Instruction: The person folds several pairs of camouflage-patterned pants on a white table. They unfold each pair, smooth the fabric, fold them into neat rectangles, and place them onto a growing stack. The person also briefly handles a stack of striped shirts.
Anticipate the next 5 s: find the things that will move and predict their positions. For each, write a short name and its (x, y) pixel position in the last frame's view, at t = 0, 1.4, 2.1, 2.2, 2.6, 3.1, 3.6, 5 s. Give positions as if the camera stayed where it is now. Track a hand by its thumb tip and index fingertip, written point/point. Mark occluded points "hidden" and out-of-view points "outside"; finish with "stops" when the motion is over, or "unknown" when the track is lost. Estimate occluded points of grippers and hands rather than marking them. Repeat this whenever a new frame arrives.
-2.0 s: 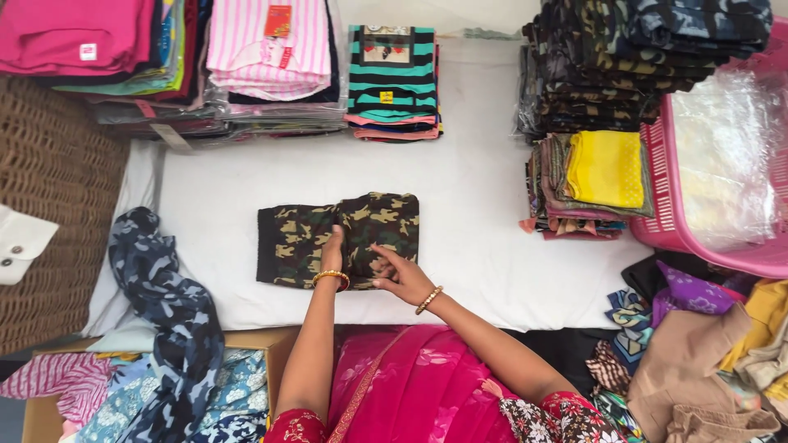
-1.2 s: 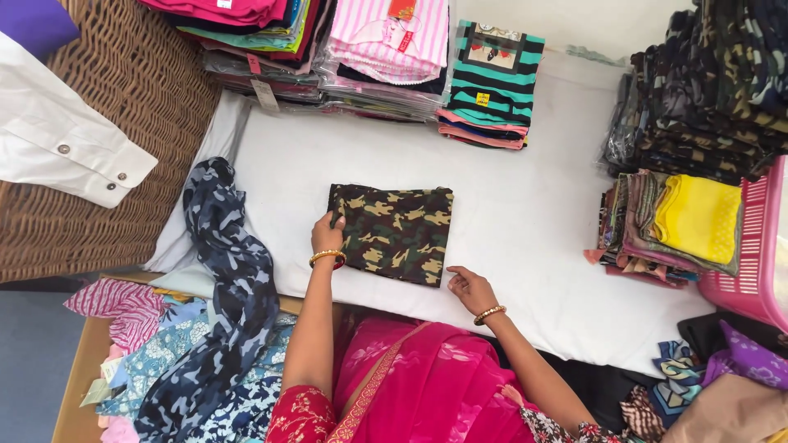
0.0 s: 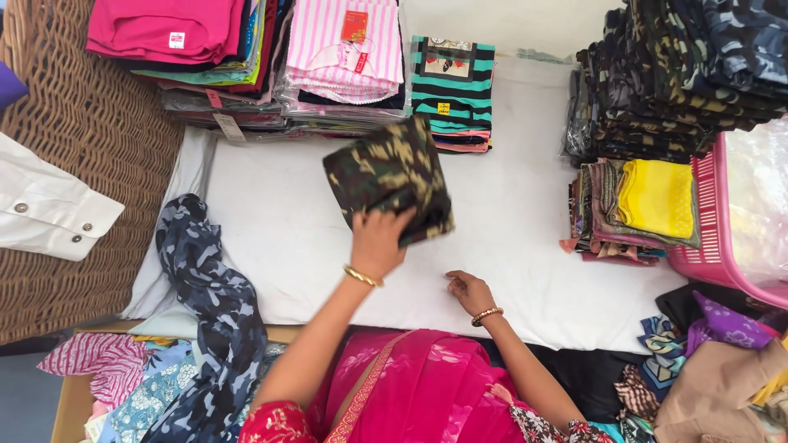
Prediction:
green camouflage pants: (389, 182) (388, 220) (474, 250) (505, 251) (703, 187) outside outside (774, 14)
left hand: (400, 247)/(411, 212) (372, 253)/(359, 254) (438, 250)/(435, 233) (467, 252)/(464, 228) (653, 169)/(658, 135) outside outside (765, 2)/(748, 4)
right hand: (449, 286)/(448, 275) (425, 245)/(433, 247) (520, 255)/(506, 240) (559, 261)/(541, 239) (781, 222)/(749, 178) outside outside (723, 102)/(757, 59)

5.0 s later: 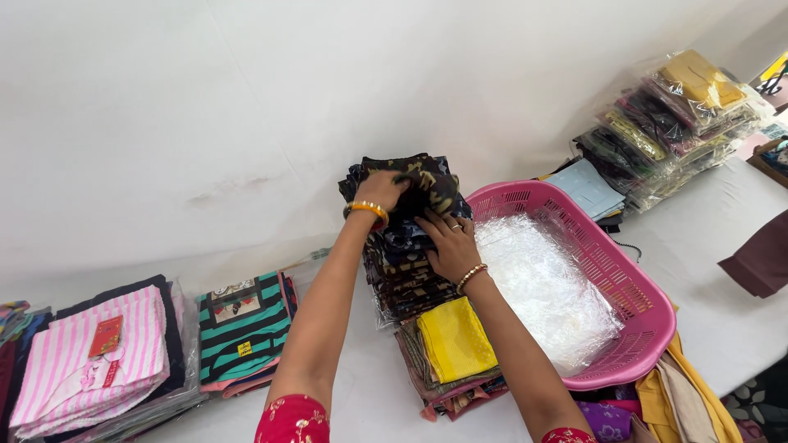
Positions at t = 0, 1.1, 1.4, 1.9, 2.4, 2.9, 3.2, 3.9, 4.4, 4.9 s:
green camouflage pants: (416, 185) (427, 193) (438, 202) (401, 224) (398, 193) (387, 205) (389, 206) (398, 232) (404, 234) (391, 227)
left hand: (409, 178)/(406, 178) (430, 219)/(422, 198) (388, 220)/(383, 200) (329, 300)/(343, 291) (351, 274)/(368, 269) (359, 238)/(367, 244) (358, 247)/(367, 253) (377, 268)/(375, 263) (392, 267)/(376, 255) (355, 248)/(340, 234)
right hand: (427, 247)/(422, 218) (440, 232)/(439, 229) (461, 247)/(454, 236) (443, 255)/(444, 242) (408, 203)/(413, 184) (389, 205)/(390, 190) (387, 213)/(386, 197) (395, 236)/(394, 214) (395, 243)/(396, 215) (386, 230)/(391, 200)

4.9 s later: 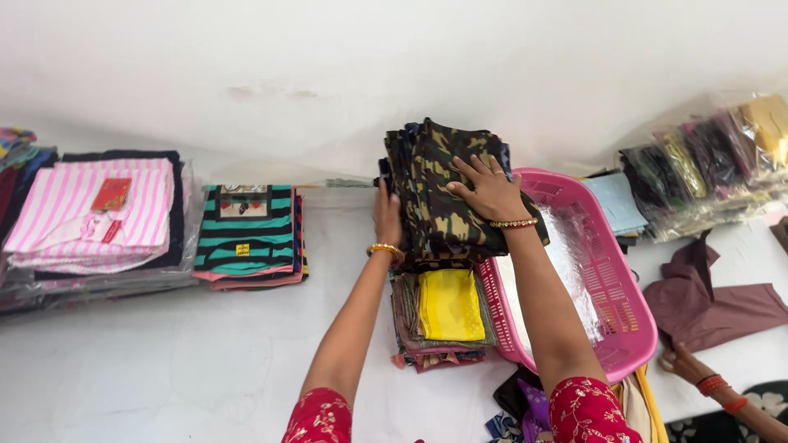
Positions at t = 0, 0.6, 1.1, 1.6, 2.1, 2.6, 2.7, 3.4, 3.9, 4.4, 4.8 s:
green camouflage pants: (465, 187) (478, 183) (497, 173) (505, 191) stops
blue camouflage pants: hidden hidden hidden outside outside outside outside outside (245, 407) (232, 403) (238, 400)
left hand: (397, 195)/(384, 176) (486, 196)/(467, 170) (482, 229)/(472, 188) (288, 426)/(283, 389) outside outside outside outside (114, 436)/(105, 419) outside (235, 442)/(243, 430)
right hand: (448, 188)/(458, 160) (458, 202)/(463, 172) (472, 209)/(472, 184) (404, 394)/(397, 387) outside outside outside (325, 428)/(328, 392) (352, 404)/(357, 367) outside/(296, 414) (309, 439)/(312, 389)

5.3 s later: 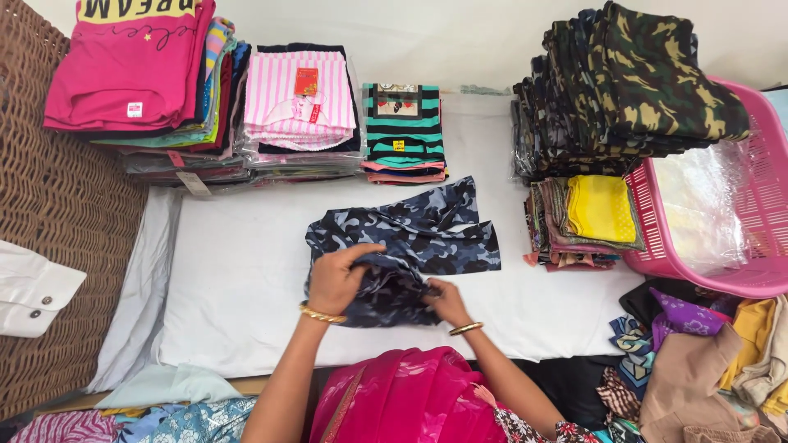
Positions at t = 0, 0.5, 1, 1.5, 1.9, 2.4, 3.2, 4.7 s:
blue camouflage pants: (396, 252) (407, 254) (407, 254) (402, 246) (410, 242) (412, 247) (411, 261) (426, 162)
left hand: (365, 267)/(379, 247) (334, 269)/(336, 262) (336, 278)/(321, 264) (337, 262)/(338, 254) (334, 258)/(335, 252) (334, 253)/(325, 257) (411, 276)/(417, 249) (470, 229)/(592, 259)
right hand: (423, 298)/(422, 287) (451, 268)/(458, 230) (450, 272)/(459, 247) (459, 246)/(458, 240) (479, 263)/(469, 248) (489, 235)/(491, 236) (428, 281)/(428, 268) (476, 266)/(481, 259)

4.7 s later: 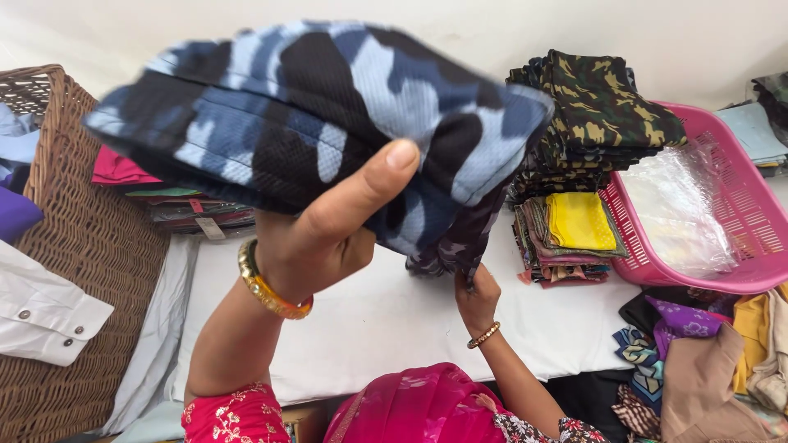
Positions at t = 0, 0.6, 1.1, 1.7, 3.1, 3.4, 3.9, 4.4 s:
blue camouflage pants: (357, 141) (384, 111) (264, 128) (294, 231) (354, 307) (355, 304) (319, 308) (354, 314)
left hand: (375, 167)/(417, 151) (464, 141)/(513, 111) (197, 114)/(35, 48) (79, 261)/(84, 253) (202, 362)/(190, 365) (208, 353)/(189, 358) (369, 312)/(375, 309) (370, 339)/(374, 325)
right hand: (458, 271)/(461, 264) (383, 267)/(417, 233) (465, 234)/(467, 225) (504, 265)/(502, 255) (524, 277)/(537, 278) (515, 280)/(530, 273) (429, 256)/(435, 252) (529, 270)/(539, 272)

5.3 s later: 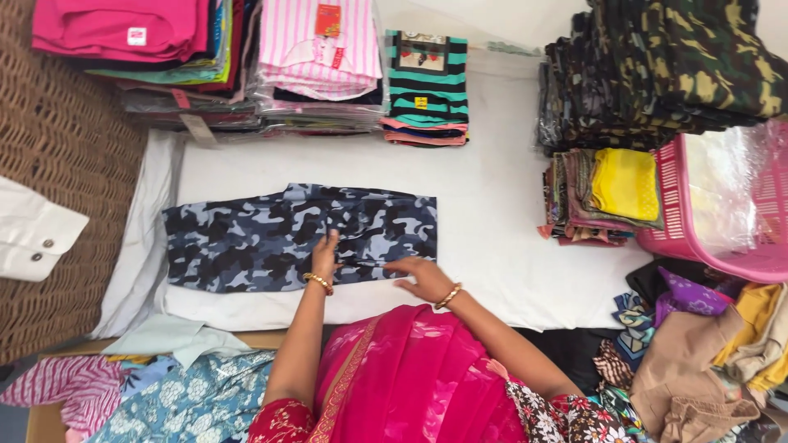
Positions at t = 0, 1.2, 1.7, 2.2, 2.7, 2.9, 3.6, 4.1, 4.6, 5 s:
blue camouflage pants: (308, 239) (308, 239) (385, 233) (380, 237) (379, 236) (377, 236) (387, 234) (383, 232) (388, 227) (378, 229)
left hand: (335, 232)/(339, 232) (291, 246)/(276, 245) (372, 252)/(362, 246) (342, 245)/(328, 235) (342, 246)/(324, 233) (351, 242)/(336, 229) (406, 228)/(400, 213) (389, 235)/(383, 214) (407, 227)/(401, 200) (382, 239)/(371, 215)
right hand: (395, 284)/(383, 264) (401, 240)/(412, 233) (483, 239)/(492, 233) (466, 246)/(481, 227) (462, 245)/(482, 229) (459, 243)/(465, 231) (472, 257)/(478, 254) (449, 275)/(454, 261) (461, 254)/(474, 257) (456, 267)/(458, 264)

